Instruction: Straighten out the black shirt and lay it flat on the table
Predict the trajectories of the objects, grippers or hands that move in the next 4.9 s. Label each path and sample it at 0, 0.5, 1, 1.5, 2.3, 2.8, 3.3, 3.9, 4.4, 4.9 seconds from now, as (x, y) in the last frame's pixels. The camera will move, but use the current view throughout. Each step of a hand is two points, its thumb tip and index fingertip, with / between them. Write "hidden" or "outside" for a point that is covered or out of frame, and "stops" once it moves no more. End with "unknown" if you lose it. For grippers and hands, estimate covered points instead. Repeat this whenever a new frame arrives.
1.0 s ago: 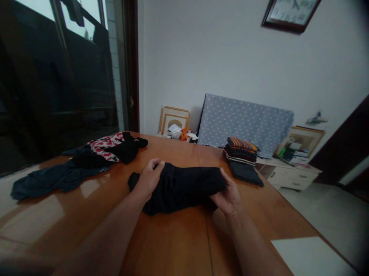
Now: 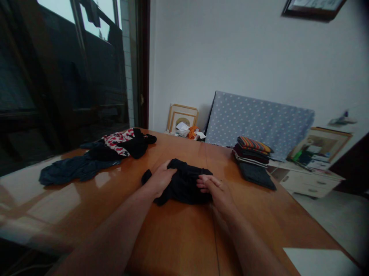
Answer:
black t-shirt: (182, 183) (187, 190) (196, 186) (186, 215) (192, 212) (192, 216) (193, 212) (189, 221) (192, 217) (191, 217)
left hand: (179, 169)/(181, 164) (176, 163)/(183, 165) (156, 155)/(155, 153) (160, 155)/(153, 158) (180, 165)/(177, 171) (182, 182)/(185, 181) (169, 157)/(167, 164) (186, 168)/(186, 176) (190, 183)/(191, 184) (189, 181)/(189, 184)
right hand: (205, 179)/(201, 177) (209, 180)/(204, 177) (237, 168)/(229, 169) (223, 176)/(212, 179) (240, 172)/(243, 174) (208, 193)/(206, 182) (236, 175)/(237, 171) (195, 207)/(192, 192) (207, 184)/(206, 190) (209, 186)/(205, 188)

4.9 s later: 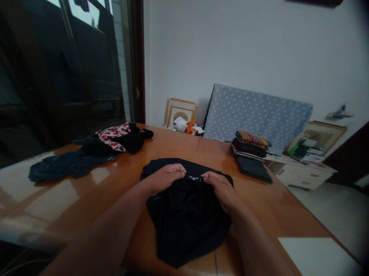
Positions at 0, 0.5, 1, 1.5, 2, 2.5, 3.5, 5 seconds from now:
black t-shirt: (188, 211) (188, 211) (188, 211) (188, 211) (188, 210) (190, 208) (189, 209) (194, 201)
left hand: (186, 176)/(186, 178) (185, 176)/(185, 178) (185, 176)/(185, 178) (185, 177)/(186, 179) (185, 172)/(184, 177) (172, 157)/(172, 161) (175, 188)/(176, 188) (155, 144)/(159, 149)
right hand: (206, 180)/(202, 182) (206, 179)/(203, 182) (206, 179)/(204, 183) (206, 179)/(205, 183) (208, 177)/(207, 181) (230, 167)/(230, 169) (207, 185)/(205, 184) (242, 168)/(245, 171)

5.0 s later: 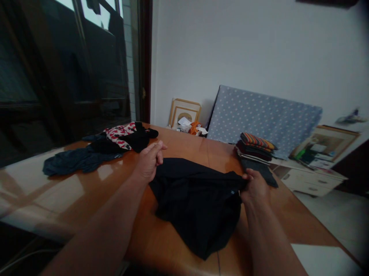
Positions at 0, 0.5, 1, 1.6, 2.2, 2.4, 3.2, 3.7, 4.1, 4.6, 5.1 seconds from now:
black t-shirt: (198, 201) (199, 203) (200, 201) (198, 201) (195, 201) (191, 201) (168, 232) (165, 201) (169, 204) (157, 199) (162, 204)
left hand: (162, 143)/(166, 148) (184, 190)/(179, 184) (181, 157)/(178, 160) (164, 166)/(164, 162) (154, 170)/(155, 169) (127, 154)/(128, 159) (165, 194)/(173, 184) (100, 169)/(100, 163) (162, 196)/(166, 191) (188, 225)/(188, 215) (195, 245)/(198, 241)

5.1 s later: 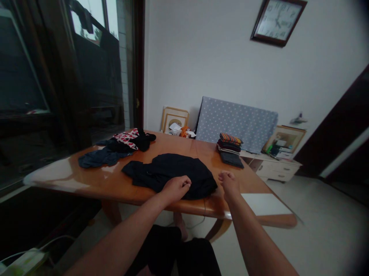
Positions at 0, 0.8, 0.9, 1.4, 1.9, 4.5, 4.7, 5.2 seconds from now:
black t-shirt: (172, 172) (172, 171) (172, 170) (173, 170) (177, 180) (180, 152) (181, 153) (181, 148)
left hand: (191, 187)/(192, 188) (188, 172)/(188, 176) (189, 172)/(190, 178) (185, 171)/(186, 175) (143, 164)/(144, 165) (158, 153)/(156, 154) (157, 166)/(155, 162) (152, 149)/(153, 148)
right hand: (222, 173)/(221, 175) (214, 181)/(213, 184) (221, 177)/(219, 178) (207, 194)/(206, 192) (200, 191)/(200, 185) (207, 163)/(209, 159) (208, 167)/(210, 162) (210, 156)/(209, 158)

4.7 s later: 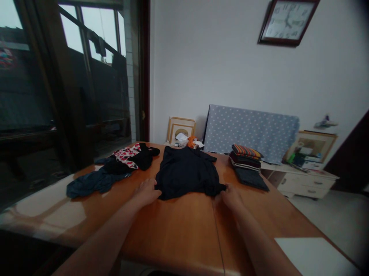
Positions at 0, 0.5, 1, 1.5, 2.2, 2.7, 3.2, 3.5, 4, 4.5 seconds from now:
black t-shirt: (188, 173) (187, 169) (184, 181) (184, 181) (187, 201) (189, 211) (186, 212) (184, 211) (185, 214) (185, 216)
left hand: (158, 191)/(156, 185) (152, 171)/(152, 170) (137, 178)/(133, 176) (133, 187)/(132, 183) (108, 204)/(115, 200) (115, 230)/(122, 222) (102, 227)/(104, 223) (96, 235)/(99, 227) (102, 239)/(106, 229) (93, 241)/(99, 229)
right hand: (223, 192)/(224, 184) (225, 178)/(224, 180) (231, 198)/(230, 199) (220, 198)/(220, 199) (279, 228)/(274, 219) (279, 259)/(270, 248) (272, 259)/(268, 254) (267, 259)/(264, 259) (273, 252)/(269, 253) (260, 251)/(262, 253)

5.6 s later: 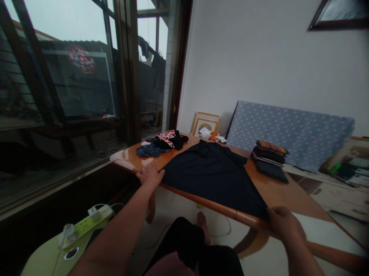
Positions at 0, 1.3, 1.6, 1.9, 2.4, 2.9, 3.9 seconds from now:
black t-shirt: (210, 175) (213, 175) (213, 172) (212, 165) (208, 159) (204, 160) (211, 163)
left hand: (162, 170)/(158, 172) (184, 161)/(183, 162) (190, 154)/(192, 152) (204, 155)/(204, 149) unknown
right hand: (269, 210)/(268, 213) (254, 185)/(255, 188) (241, 171)/(242, 171) (235, 161)/(235, 164) (235, 164)/(234, 165) stops

